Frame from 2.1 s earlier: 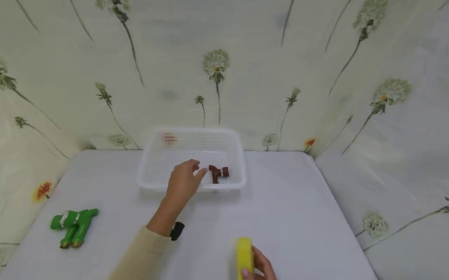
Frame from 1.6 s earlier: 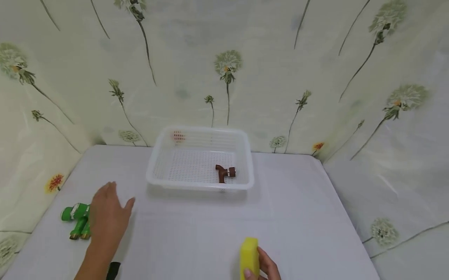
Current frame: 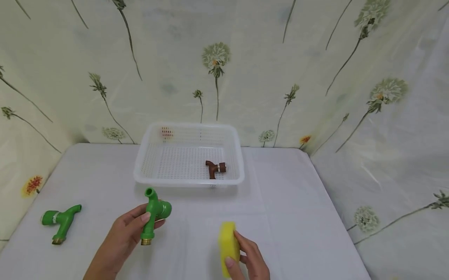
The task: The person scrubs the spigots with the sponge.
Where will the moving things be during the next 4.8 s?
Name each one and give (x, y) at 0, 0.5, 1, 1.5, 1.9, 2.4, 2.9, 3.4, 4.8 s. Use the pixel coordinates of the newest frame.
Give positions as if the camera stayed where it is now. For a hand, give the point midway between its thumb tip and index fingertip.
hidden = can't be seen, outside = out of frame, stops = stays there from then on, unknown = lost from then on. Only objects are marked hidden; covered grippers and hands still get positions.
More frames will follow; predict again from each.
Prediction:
yellow sponge: (229, 247) (188, 245) (206, 237) (225, 226) (210, 227) (223, 226) (219, 230) (225, 227) (208, 235)
green spigot: (154, 212) (195, 217) (186, 252) (193, 234) (190, 252) (196, 238) (194, 237) (191, 235) (187, 236)
left hand: (165, 204) (203, 225) (209, 228) (208, 225) (209, 227) (208, 227) stops
right hand: (238, 239) (201, 249) (214, 238) (232, 223) (220, 229) (229, 223) (228, 228) (231, 221) (220, 234)

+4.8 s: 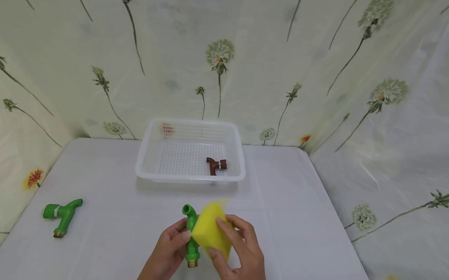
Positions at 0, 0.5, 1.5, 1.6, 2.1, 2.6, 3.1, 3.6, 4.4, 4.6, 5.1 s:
yellow sponge: (211, 230) (216, 223) (218, 223) (222, 222) (206, 236) (224, 222) (208, 235) (224, 227) (224, 228) (208, 237) (226, 225)
green spigot: (191, 230) (194, 234) (195, 235) (196, 235) (190, 224) (189, 228) (188, 229) (187, 221) stops
left hand: (207, 221) (208, 224) (208, 225) (209, 224) (206, 220) (203, 218) (205, 222) (203, 215) (200, 211) stops
right hand: (223, 230) (226, 223) (226, 222) (230, 220) (218, 235) (231, 224) (219, 235) (232, 229) (230, 230) (219, 238) (233, 226)

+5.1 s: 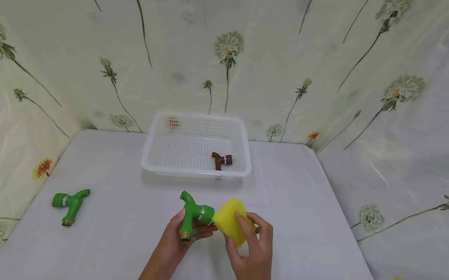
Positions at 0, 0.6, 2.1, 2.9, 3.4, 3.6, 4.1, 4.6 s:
yellow sponge: (232, 221) (204, 246) (221, 223) (226, 222) (238, 221) (235, 222) (225, 222) (230, 220)
green spigot: (192, 213) (193, 214) (201, 225) (206, 236) (197, 222) (200, 221) (195, 217) (200, 217)
left hand: (209, 206) (206, 209) (213, 213) (218, 220) (212, 214) (214, 213) (211, 213) (215, 213)
right hand: (239, 222) (217, 242) (231, 222) (238, 219) (246, 217) (243, 219) (232, 221) (241, 217)

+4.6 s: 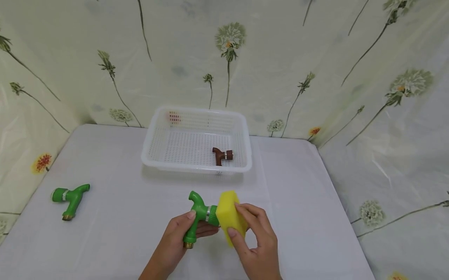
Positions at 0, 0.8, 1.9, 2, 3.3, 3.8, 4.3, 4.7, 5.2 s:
yellow sponge: (230, 217) (238, 214) (229, 214) (229, 213) (247, 208) (222, 222) (216, 239) (223, 224) (216, 243)
green spigot: (200, 214) (209, 218) (213, 223) (212, 223) (212, 221) (202, 213) (200, 210) (202, 211) (196, 208)
left hand: (215, 210) (217, 215) (224, 223) (224, 224) (226, 223) (220, 218) (214, 210) (216, 213) (211, 205)
right hand: (242, 214) (246, 211) (241, 208) (242, 207) (254, 207) (231, 223) (227, 237) (235, 223) (227, 231)

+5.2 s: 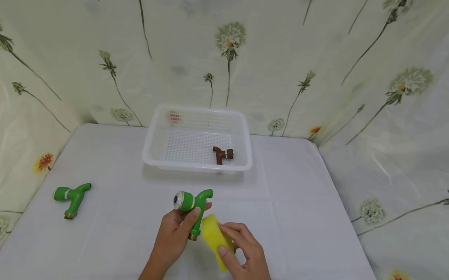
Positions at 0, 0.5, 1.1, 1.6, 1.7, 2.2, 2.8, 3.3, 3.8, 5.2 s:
yellow sponge: (217, 241) (213, 238) (215, 244) (214, 225) (216, 223) (209, 231) (216, 221) (215, 233) (206, 239) (231, 212)
green spigot: (197, 207) (196, 208) (190, 208) (194, 209) (196, 212) (197, 205) (198, 203) (191, 202) (191, 198) (206, 224)
left hand: (212, 204) (212, 207) (206, 200) (208, 204) (208, 206) (208, 200) (210, 199) (201, 194) (197, 192) (213, 207)
right hand: (228, 230) (222, 228) (225, 232) (222, 222) (223, 220) (215, 228) (217, 220) (220, 231) (217, 235) (239, 212)

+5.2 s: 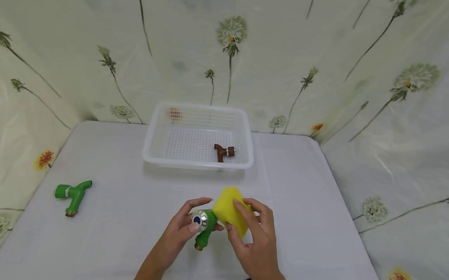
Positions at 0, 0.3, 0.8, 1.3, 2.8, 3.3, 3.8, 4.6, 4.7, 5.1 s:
yellow sponge: (232, 211) (242, 211) (232, 222) (239, 220) (219, 234) (214, 235) (211, 242) (215, 235) (217, 232) (211, 223)
green spigot: (207, 222) (209, 223) (209, 228) (212, 221) (204, 205) (193, 201) (192, 199) (190, 203) (192, 204) (194, 208)
left hand: (214, 206) (217, 210) (219, 216) (221, 214) (212, 199) (197, 194) (191, 190) (194, 193) (196, 194) (199, 197)
right hand: (240, 210) (248, 211) (241, 221) (248, 220) (225, 232) (221, 232) (220, 231) (225, 228) (227, 227) (221, 226)

